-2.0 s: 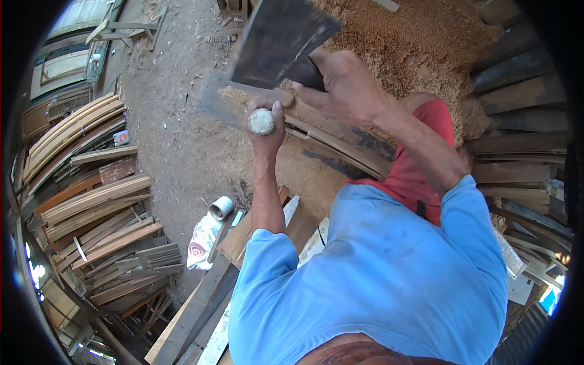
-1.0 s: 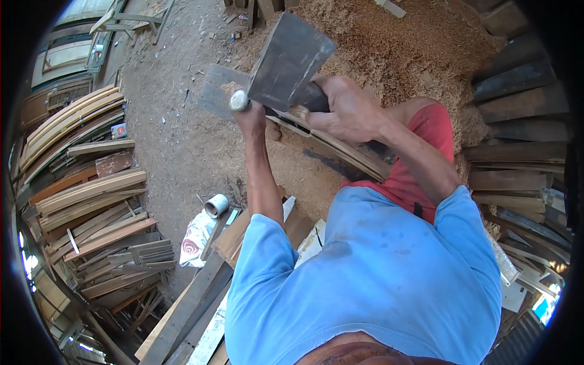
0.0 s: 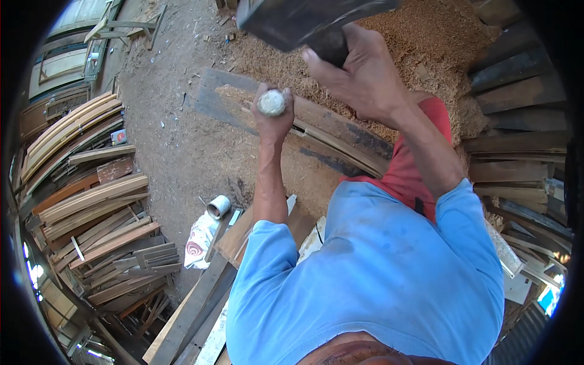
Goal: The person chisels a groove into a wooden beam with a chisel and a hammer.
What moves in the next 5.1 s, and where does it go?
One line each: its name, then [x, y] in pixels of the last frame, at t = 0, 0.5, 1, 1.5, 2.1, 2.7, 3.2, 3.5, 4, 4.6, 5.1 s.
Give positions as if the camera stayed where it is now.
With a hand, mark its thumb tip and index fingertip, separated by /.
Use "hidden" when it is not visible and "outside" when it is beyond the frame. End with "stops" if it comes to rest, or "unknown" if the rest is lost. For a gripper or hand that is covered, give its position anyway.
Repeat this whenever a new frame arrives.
dark hatchet-style hammer: [327, 38] [288, 80] [320, 78] [374, 41] [312, 81] [297, 100] [309, 102] [330, 96] [387, 60] [338, 27] [300, 83]
chisel with worn pale handle end: [272, 104] [273, 123] [241, 105] [265, 95] [276, 108] [279, 133] [283, 128] [245, 105] [263, 96] [279, 107] [277, 126]
left hand: [290, 92]/[280, 95] [290, 111]/[281, 105] [262, 89]/[255, 95] [283, 82]/[275, 87] [294, 93]/[285, 97] [295, 118]/[285, 110] [296, 113]/[287, 103] [263, 90]/[258, 96] [282, 82]/[274, 88] [296, 94]/[287, 100] [293, 112]/[283, 109]
right hand: [308, 71]/[310, 54] [286, 109]/[280, 87] [318, 103]/[311, 79] [336, 61]/[338, 46] [311, 85]/[314, 69] [305, 114]/[298, 94] [322, 122]/[312, 102] [326, 121]/[320, 100] [355, 77]/[360, 69] [304, 65]/[304, 45] [288, 113]/[291, 90]

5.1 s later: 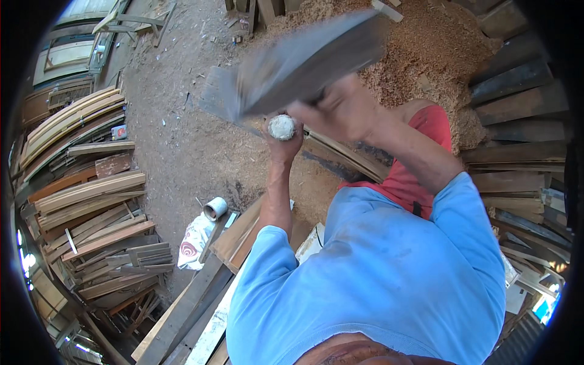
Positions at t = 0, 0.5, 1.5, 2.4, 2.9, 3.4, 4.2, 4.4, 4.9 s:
dark hatchet-style hammer: [308, 84] [311, 91] [311, 115] [353, 60] [311, 78] [292, 99] [300, 91] stops
chisel with worn pale handle end: [282, 128] [262, 115] [288, 141] [254, 103] [271, 123] [283, 133] [265, 119] [270, 123] [250, 108]
left hand: [298, 114]/[289, 111] [280, 102]/[273, 102] [300, 124]/[291, 117] [273, 89]/[268, 91] [288, 104]/[283, 104] [298, 122]/[293, 115] [281, 105]/[273, 98] [285, 108]/[280, 103] [266, 99]/[256, 93]
right hand: [296, 112]/[300, 90] [314, 114]/[306, 95] [311, 121]/[308, 109] [330, 79]/[328, 66] [314, 96]/[319, 82] [298, 120]/[296, 101] [297, 103]/[292, 84] [307, 106]/[299, 86] [304, 112]/[297, 87]

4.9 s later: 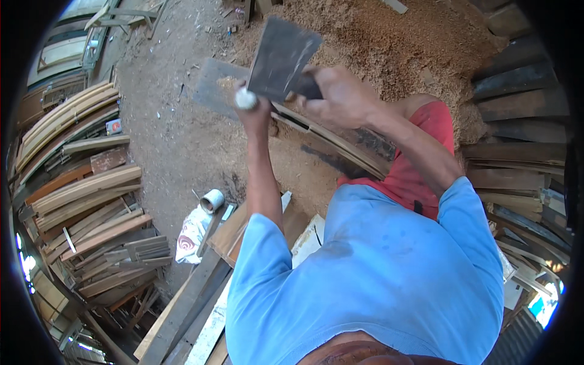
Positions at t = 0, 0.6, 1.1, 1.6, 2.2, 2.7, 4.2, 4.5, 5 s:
dark hatchet-style hammer: [303, 80] [372, 22] [292, 44] [385, 28] [284, 52] [278, 83] [355, 134] [338, 111] [339, 74]
chisel with worn pale handle end: [246, 99] [241, 89] [255, 100] [234, 85] [252, 82] [252, 107] [228, 110] [214, 110] [223, 115]
left hand: [264, 90]/[254, 83] [259, 74]/[253, 72] [270, 87]/[266, 84] [254, 67]/[247, 65] [265, 70]/[260, 67] [265, 86]/[257, 81] [236, 93]/[223, 87] [216, 100]/[207, 96] [229, 98]/[223, 104]
right hand: [306, 105]/[299, 79] [299, 36]/[311, 16] [278, 69]/[280, 45] [335, 31]/[347, 24] [281, 64]/[282, 46] [271, 82]/[269, 60] [327, 141]/[332, 132] [317, 131]/[313, 116] [292, 113]/[296, 104]

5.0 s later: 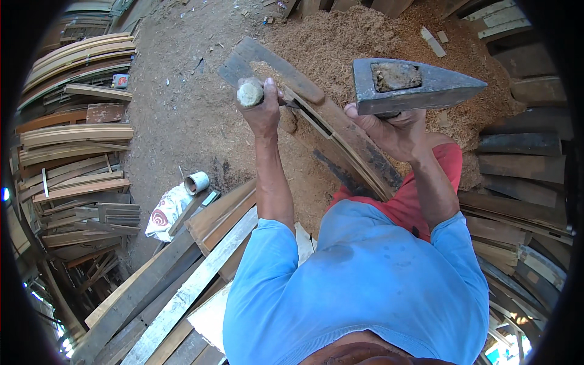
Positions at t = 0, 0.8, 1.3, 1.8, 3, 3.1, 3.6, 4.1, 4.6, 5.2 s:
dark hatchet-style hammer: [401, 94] [273, 78] [301, 74] [376, 106] [405, 148] [410, 154] [403, 171] [419, 177] [431, 238] [381, 310]
chisel with worn pale handle end: [258, 95] [259, 114] [288, 95] [336, 133] [396, 177] [398, 183] [386, 215] [388, 214] [395, 254] [357, 302]
left hand: [270, 81]/[262, 85] [266, 100]/[256, 94] [296, 88]/[289, 81] [365, 131]/[358, 130] [326, 133]/[334, 128] [327, 132]/[334, 127] [329, 129]/[335, 127] [325, 134]/[333, 127] [318, 127]/[329, 118] [384, 186]/[394, 177]
right hand: [349, 113]/[354, 106] [277, 83]/[272, 72] [307, 87]/[305, 72] [356, 113]/[357, 112] [394, 154]/[396, 145] [398, 164]/[397, 147] [385, 182]/[385, 161] [394, 180]/[401, 167] [418, 238]/[420, 229] [382, 305]/[384, 300]

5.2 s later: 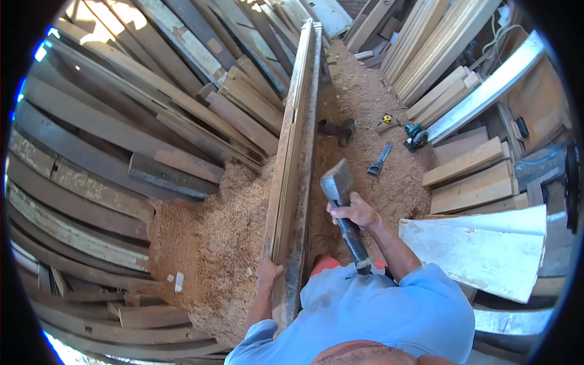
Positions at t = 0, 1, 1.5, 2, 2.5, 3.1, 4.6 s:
dark hatchet-style hammer: [342, 203] [366, 283] [347, 308] [354, 341] [349, 350] [343, 348] [328, 300]
chisel with worn pale handle end: [352, 239] [354, 308] [336, 323] [334, 355] [331, 362] [327, 361] [320, 319]
long grooved wooden beam: [287, 160] [284, 188] [281, 215] [274, 243] [271, 243] [252, 287] [279, 234]
left hand: [280, 265]/[270, 260] [281, 259]/[273, 254] [284, 257]/[278, 251] [273, 283]/[275, 276] [279, 289]/[275, 277] [269, 327]/[267, 323] [280, 285]/[271, 268]
right hand: [333, 215]/[331, 211] [356, 285]/[355, 279] [336, 309]/[339, 304] [344, 338]/[348, 335] [340, 347]/[344, 344] [332, 347]/[336, 344] [317, 302]/[319, 299]

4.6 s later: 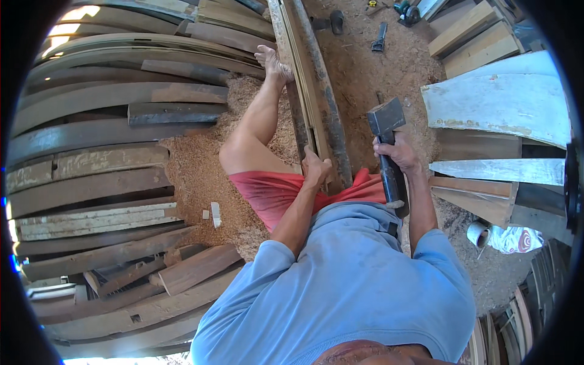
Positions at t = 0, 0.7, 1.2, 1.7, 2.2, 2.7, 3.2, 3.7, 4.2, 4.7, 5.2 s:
dark hatchet-style hammer: [388, 141] [393, 156] [395, 128] [380, 133] [374, 135] [367, 142] [432, 127] [442, 119] [437, 110] [346, 99] [339, 97]
chisel with worn pale handle end: [387, 171] [388, 187] [386, 164] [367, 166] [363, 167] [290, 100] [308, 90] [310, 94] [307, 96] [312, 108] [303, 122]
long grooved wooden beam: [306, 91] [298, 84] [303, 94] [308, 93] [308, 124] stops
left hand: [325, 160]/[309, 146] [321, 163]/[307, 146] [325, 155]/[310, 141] [329, 158]/[314, 146] [334, 156]/[317, 130] [323, 101]/[317, 98] [329, 91]/[322, 90] [328, 94]/[321, 95] [325, 95]/[318, 97] [328, 106]/[322, 104] [319, 119]/[312, 118]
right hand: [376, 147]/[377, 146] [382, 158]/[382, 156] [382, 130]/[382, 127] [365, 130]/[365, 127] [359, 133]/[359, 133] [355, 143]/[352, 135] [416, 124]/[414, 96] [434, 113]/[432, 84] [424, 100]/[421, 70] [345, 113]/[349, 97] [334, 108]/[334, 89]

